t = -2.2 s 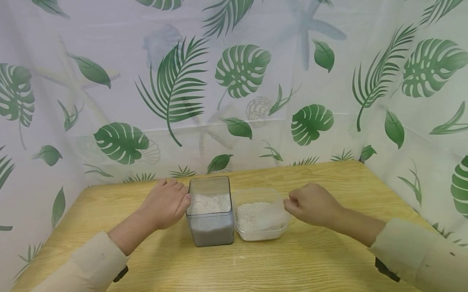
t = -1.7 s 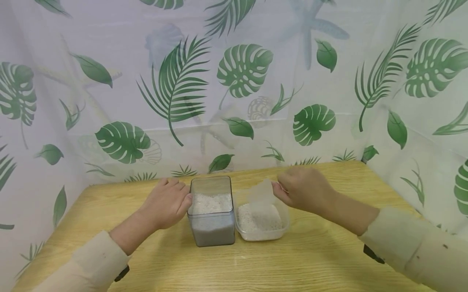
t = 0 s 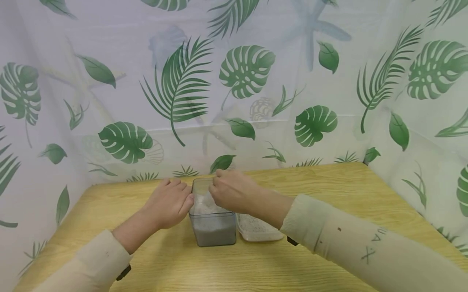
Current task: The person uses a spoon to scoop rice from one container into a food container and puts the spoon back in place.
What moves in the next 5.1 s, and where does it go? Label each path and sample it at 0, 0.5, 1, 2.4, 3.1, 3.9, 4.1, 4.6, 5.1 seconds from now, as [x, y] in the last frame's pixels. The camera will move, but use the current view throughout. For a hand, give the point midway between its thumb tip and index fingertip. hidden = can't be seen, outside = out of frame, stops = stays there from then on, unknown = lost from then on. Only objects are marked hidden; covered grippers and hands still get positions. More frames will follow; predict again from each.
translucent plastic scoop: [205, 199] [206, 201] [206, 202] [209, 205] [213, 203] [215, 201] [218, 198] [243, 190] [263, 187]
right hand: [229, 189] [228, 193] [230, 194] [236, 195] [243, 194] [247, 191] [252, 188] [274, 182] [291, 182]

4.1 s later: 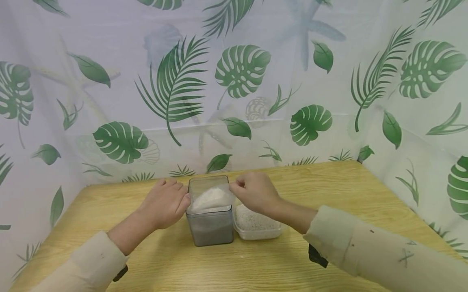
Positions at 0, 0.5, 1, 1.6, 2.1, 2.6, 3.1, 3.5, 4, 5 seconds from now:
translucent plastic scoop: [214, 197] [240, 189] [259, 186] [270, 203] [241, 169] [213, 183] [203, 201] [202, 204] [201, 204] [206, 202]
right hand: [249, 186] [270, 181] [287, 181] [286, 189] [264, 162] [230, 174] [224, 193] [225, 194] [224, 193] [235, 191]

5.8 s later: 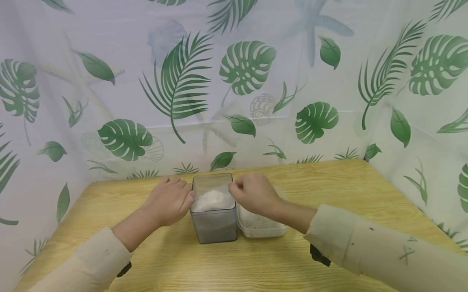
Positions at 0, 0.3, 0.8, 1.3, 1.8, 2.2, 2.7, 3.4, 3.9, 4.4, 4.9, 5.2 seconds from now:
translucent plastic scoop: [216, 198] [223, 192] [241, 178] [272, 178] [277, 192] [243, 162] [225, 180] [205, 202] [207, 200] [210, 198] [214, 195] [218, 190]
right hand: [247, 186] [255, 182] [274, 172] [301, 174] [295, 180] [269, 156] unknown

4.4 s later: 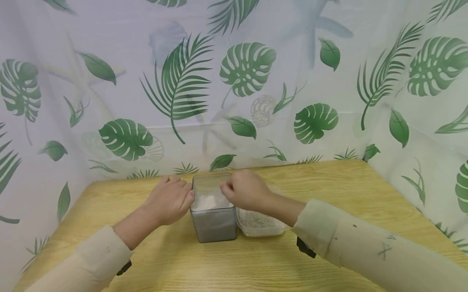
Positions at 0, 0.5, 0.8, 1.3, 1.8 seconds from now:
translucent plastic scoop: [211, 200] [215, 196] [219, 192] [234, 184] [273, 188]
right hand: [238, 187] [243, 183] [249, 179] [265, 174] [296, 176]

